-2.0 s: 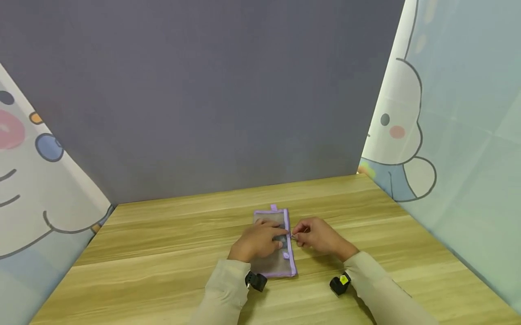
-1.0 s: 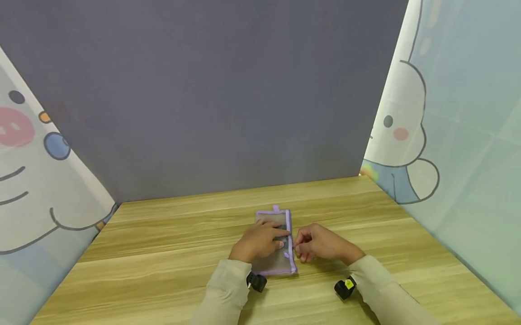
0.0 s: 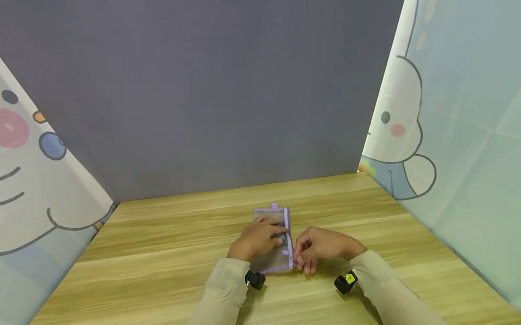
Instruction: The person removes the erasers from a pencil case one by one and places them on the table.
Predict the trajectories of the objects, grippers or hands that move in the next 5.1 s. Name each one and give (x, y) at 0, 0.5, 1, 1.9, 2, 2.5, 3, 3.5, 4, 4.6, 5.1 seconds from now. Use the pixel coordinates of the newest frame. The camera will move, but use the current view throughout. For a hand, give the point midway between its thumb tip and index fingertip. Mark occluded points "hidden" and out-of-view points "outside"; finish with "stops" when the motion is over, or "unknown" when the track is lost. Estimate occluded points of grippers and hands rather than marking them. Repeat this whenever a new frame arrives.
left hand: (285, 240) (285, 240) (285, 241) (286, 240) (287, 241) (289, 239) (289, 242) (290, 239) (286, 234) (283, 227) (281, 230)
right hand: (298, 269) (300, 283) (297, 279) (295, 254) (295, 252) (296, 249) (297, 249) (297, 247) (295, 248) (289, 251) (290, 250)

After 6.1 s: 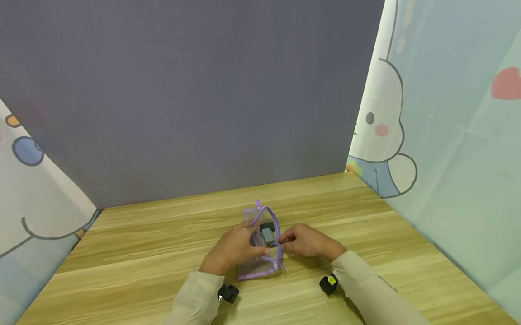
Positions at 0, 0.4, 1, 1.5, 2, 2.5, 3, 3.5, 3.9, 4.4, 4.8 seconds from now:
left hand: (264, 237) (263, 239) (260, 240) (258, 242) (257, 242) (259, 247) (259, 241) stops

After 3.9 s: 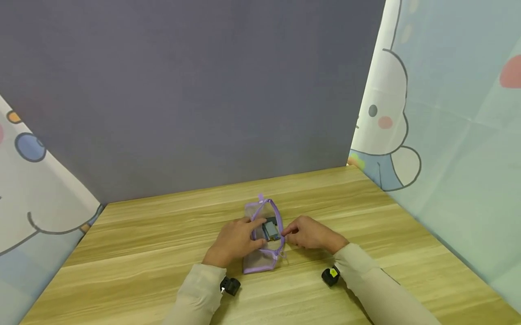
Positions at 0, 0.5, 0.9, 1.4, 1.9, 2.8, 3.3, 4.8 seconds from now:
right hand: (284, 241) (285, 242) (285, 242) (286, 242) (286, 242) (283, 238) (277, 227) (274, 227)

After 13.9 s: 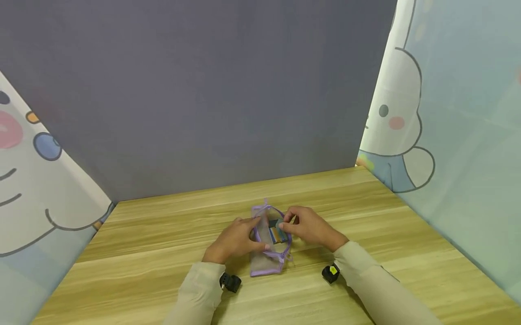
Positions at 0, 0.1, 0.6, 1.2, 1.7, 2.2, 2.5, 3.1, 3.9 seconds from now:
gray eraser: (281, 226) (281, 226) (285, 224) (286, 221) (291, 218) (292, 216) (294, 215) (296, 212) (300, 209)
right hand: (281, 230) (282, 231) (286, 229) (290, 226) (293, 223) (295, 220) (296, 220) (299, 217) (304, 212)

